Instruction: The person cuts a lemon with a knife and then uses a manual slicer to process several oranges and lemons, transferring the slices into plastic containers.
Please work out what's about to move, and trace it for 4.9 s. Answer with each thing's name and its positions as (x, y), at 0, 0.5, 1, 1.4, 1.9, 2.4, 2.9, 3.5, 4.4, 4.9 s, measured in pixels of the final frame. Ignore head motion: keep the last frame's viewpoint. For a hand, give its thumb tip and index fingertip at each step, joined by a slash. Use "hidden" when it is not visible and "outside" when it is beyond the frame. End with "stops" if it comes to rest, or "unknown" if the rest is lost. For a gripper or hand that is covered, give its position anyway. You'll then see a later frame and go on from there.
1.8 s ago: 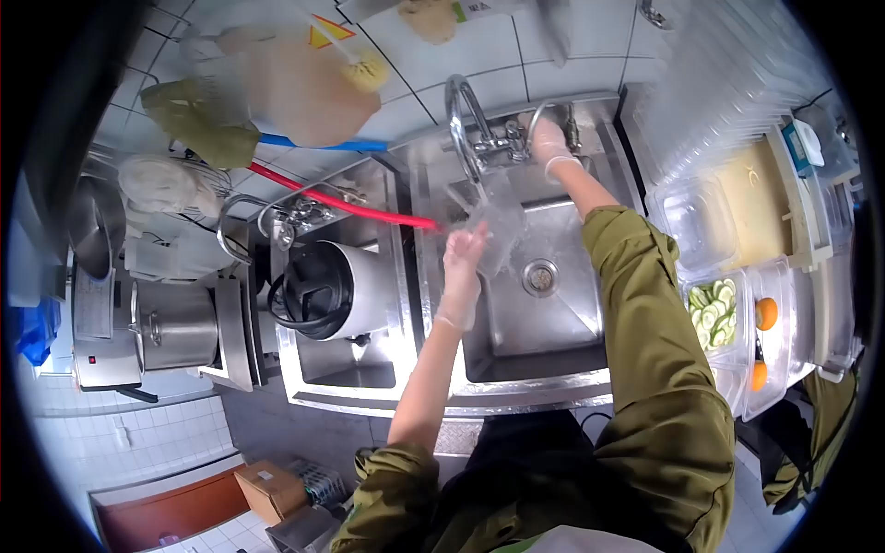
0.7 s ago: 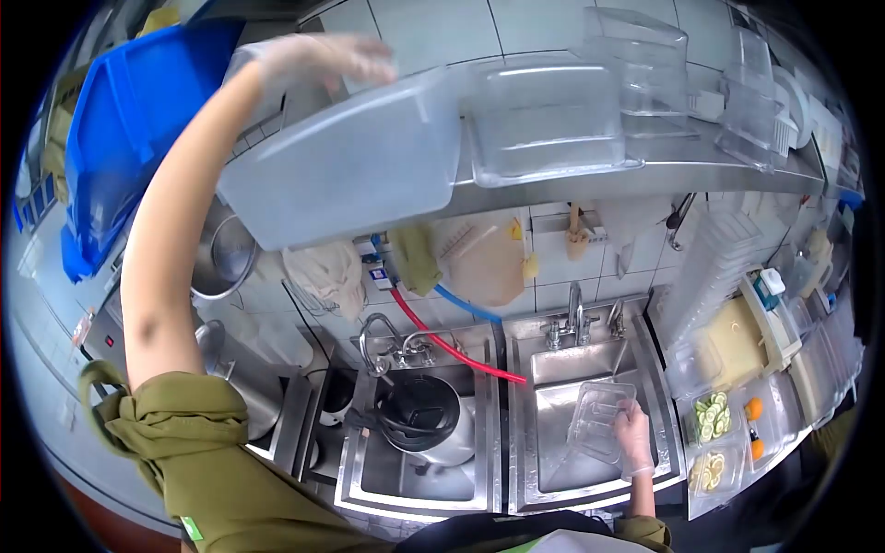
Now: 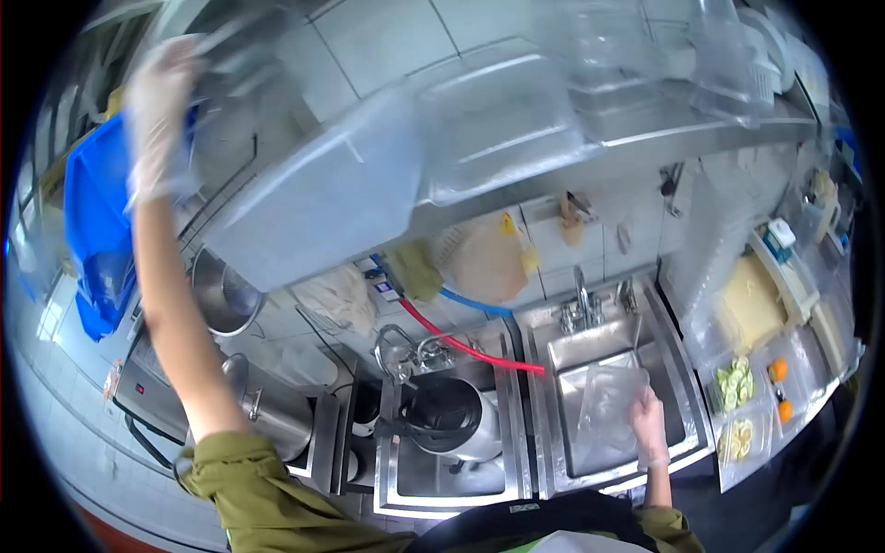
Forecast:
clear plastic lid: (610, 402) (637, 437) (736, 492) (792, 455) (788, 444) (787, 438) (756, 397) (767, 377) (747, 451) (742, 472)
clear plastic lid: (242, 55) (508, 415) (702, 423) (750, 395) (747, 387) (743, 374) (685, 347) (695, 365) (741, 372) (740, 380)
left hand: (189, 55)/(190, 40) (463, 432)/(469, 419) (685, 415)/(689, 406) (723, 407)/(738, 403) (732, 387)/(740, 382) (730, 405)/(739, 396) (690, 386)/(690, 386) (692, 399)/(692, 399) (739, 410)/(739, 398) (749, 395)/(750, 367)
right hand: (635, 404)/(633, 388) (650, 446)/(652, 438) (754, 504)/(752, 499) (804, 461)/(802, 457) (803, 445)/(800, 444) (804, 438)/(799, 437) (765, 387)/(761, 386) (776, 362)/(771, 363) (767, 441)/(764, 443) (763, 459)/(760, 457)

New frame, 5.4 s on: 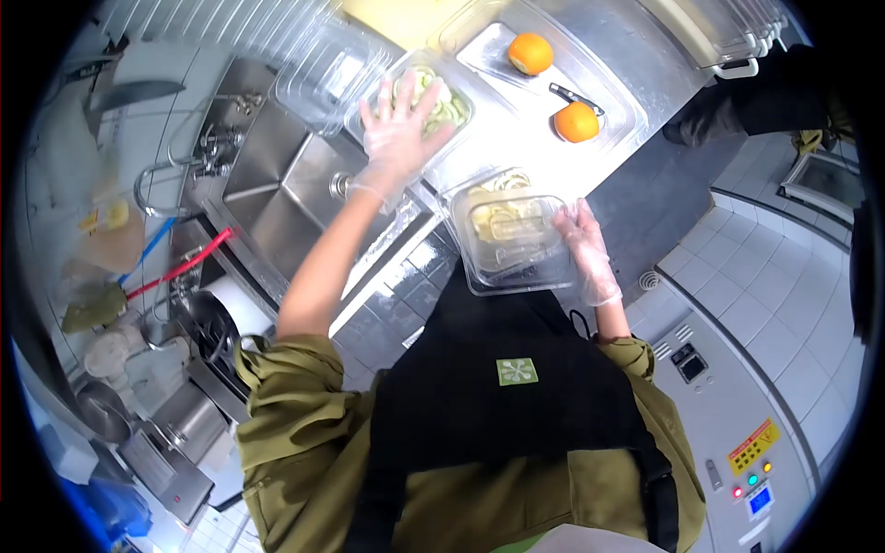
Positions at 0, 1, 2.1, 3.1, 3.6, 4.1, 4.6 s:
clear plastic lid: (519, 242) (492, 224) (473, 203) (473, 203) (473, 203) (473, 203) (474, 212)
clear plastic lid: (415, 108) (402, 129) stops
lemon slice scrap: outside outside outside outside outside outside (453, 306)
left hand: (450, 128)/(435, 82) (462, 215)/(450, 212) (549, 138)/(525, 127) outside outside outside (458, 331)/(444, 308)
right hand: (555, 216)/(564, 201) (536, 204)/(551, 164) (605, 103)/(589, 83) outside outside (529, 4)/outside (488, 204)/(481, 204)

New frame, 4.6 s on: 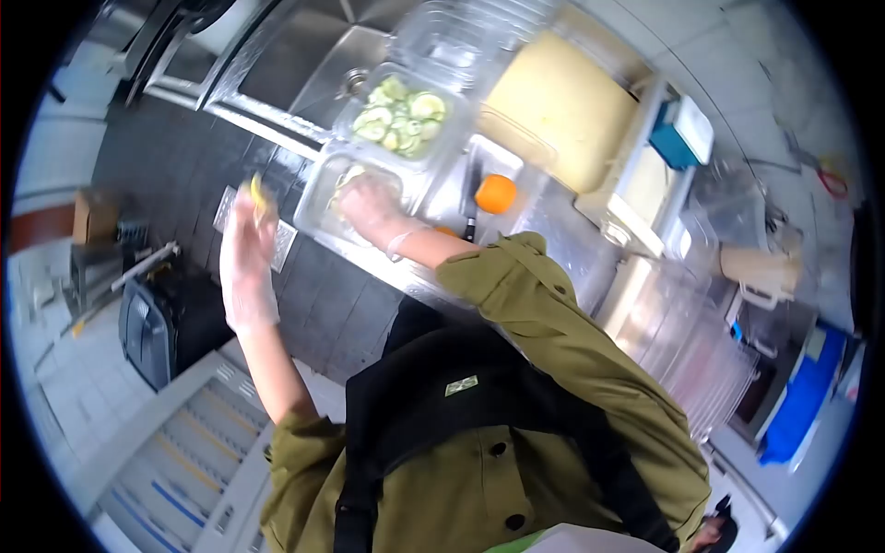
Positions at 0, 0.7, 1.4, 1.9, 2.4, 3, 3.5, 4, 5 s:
clear plastic lid: (346, 194) (342, 140) (358, 198) stops
lemon slice scrap: (257, 196) (332, 202) hidden hidden hidden hidden hidden hidden hidden
manual slicer with teal carriage: (644, 169) (644, 169) (644, 169) (646, 163) (622, 128) (644, 128) (626, 128) (623, 149) (603, 157)
white slicer pusher block: (693, 130) (693, 130) (693, 130) (693, 130) (653, 93) (700, 51) (555, 82) stops
left hand: (238, 206)/(254, 189) (327, 206)/(324, 200) (293, 185)/(297, 181) (605, 112)/(604, 102) (646, 108)/(673, 87) (706, 56)/(713, 13) (572, 106)/(571, 61) (578, 218)/(569, 213) (589, 207)/(564, 199)
right hand: (357, 203)/(356, 198) (352, 186)/(354, 180) (412, 180)/(419, 167) (602, 171)/(610, 172) (567, 153)/(574, 147) (626, 178)/(655, 172) (624, 194)/(641, 179) (639, 233)/(644, 231) (571, 206)/(570, 209)

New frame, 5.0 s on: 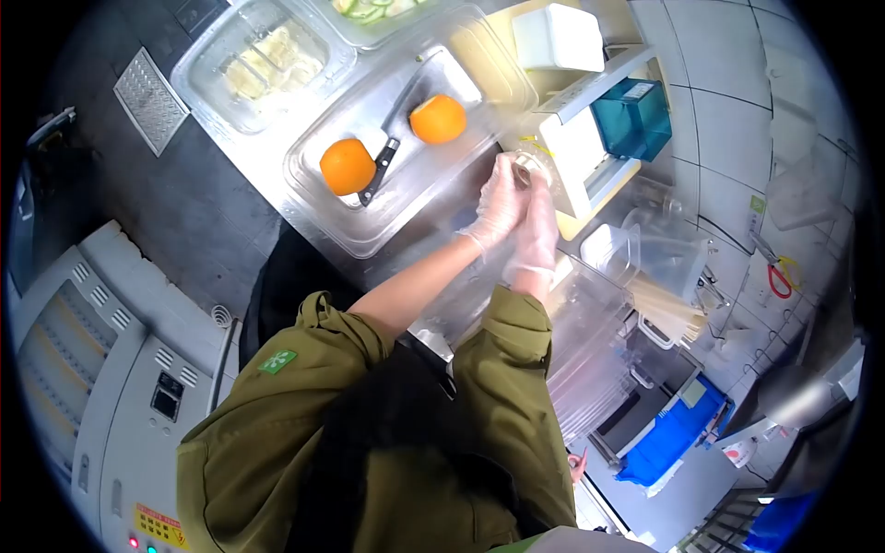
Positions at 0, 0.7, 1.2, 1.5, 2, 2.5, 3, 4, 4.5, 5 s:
manual slicer with teal carriage: (588, 138) (607, 132) (614, 128) stops
white slicer pusher block: (557, 39) (557, 39) (557, 39) (557, 39) (557, 39) (557, 39) (557, 39) (557, 39) (607, 30) (675, 142)
orange with trimmed ends: (437, 119) (437, 119) (437, 119) (437, 119) (444, 125) (575, 143) (606, 147) (609, 117) (629, 142) hidden
left hand: (545, 182)/(517, 160) (514, 159)/(531, 149) (645, 263)/(635, 250) (590, 215)/(584, 208) (448, 137)/(473, 110) (565, 193)/(608, 118) (599, 130)/(597, 106) (592, 68)/(584, 19) (634, 59)/(631, 10) (668, 148)/(714, 138)
right hand: (525, 171)/(517, 174) (643, 88)/(632, 84) (658, 113)/(651, 112) (658, 107)/(667, 112) (656, 149)/(671, 144) (619, 160)/(586, 123) (592, 163)/(661, 151) (605, 124)/(620, 117) (649, 134)/(649, 135) (712, 177)/(708, 165)

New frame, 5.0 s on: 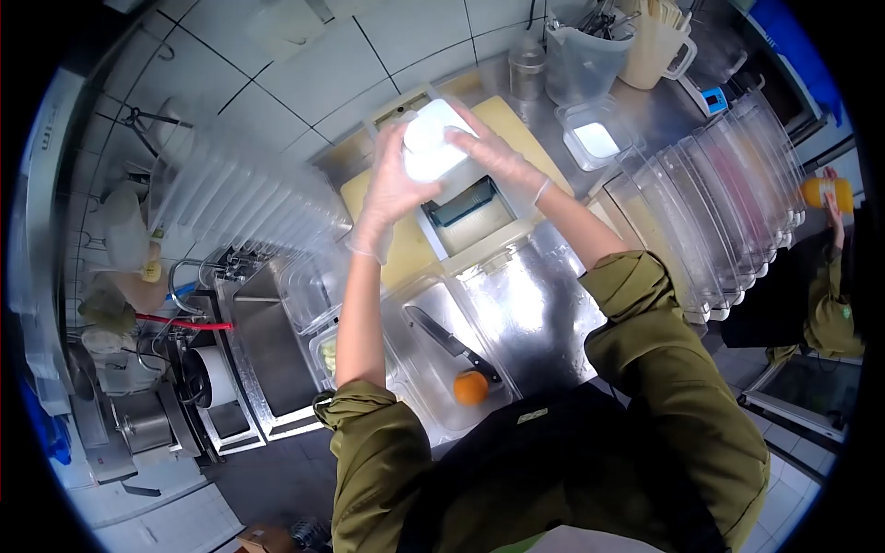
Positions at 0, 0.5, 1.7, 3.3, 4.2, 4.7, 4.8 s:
white slicer pusher block: (436, 141) (439, 155) (401, 106) hidden (404, 112) (401, 96) (399, 102)
left hand: (437, 180)/(408, 119) (445, 183)/(409, 140) (371, 104)/(364, 90) (343, 158)/(348, 155) (353, 178)/(356, 177) (365, 136)/(335, 142) (377, 103)/(351, 105)
right hand: (444, 131)/(444, 103) (457, 150)/(455, 123) (407, 85)/(403, 70) (410, 79)/(410, 70) (416, 78)/(408, 68) (415, 81)/(418, 68) (414, 85)/(414, 71)

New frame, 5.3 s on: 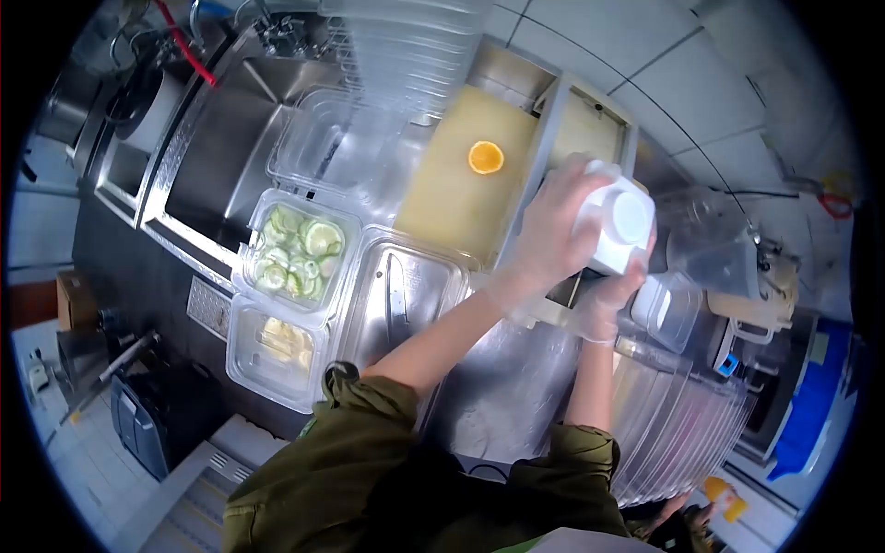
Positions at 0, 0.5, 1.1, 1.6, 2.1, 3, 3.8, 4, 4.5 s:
manual slicer with teal carriage: (574, 200) (577, 199) (582, 195) (578, 203) (608, 213) (617, 195) (618, 212) (593, 213) (581, 224)
white slicer pusher block: (613, 221) (628, 112) (619, 203) (629, 111) (609, 230) (613, 216) (609, 231) (624, 145) (622, 147)
left hand: (593, 216)/(603, 177) (614, 99)/(616, 73) (589, 206)/(603, 168) (620, 85)/(620, 70) (568, 219)/(600, 187) (594, 214)/(585, 170) (599, 221)/(595, 178) (605, 125)/(613, 111) (596, 127)/(611, 110)
right hand: (646, 255)/(642, 205) (662, 127)/(650, 109) (653, 233)/(643, 195) (654, 126)/(657, 106) (635, 254)/(647, 212) (632, 243)/(638, 209) (626, 253)/(639, 219) (645, 168)/(648, 141) (650, 170)/(650, 141)

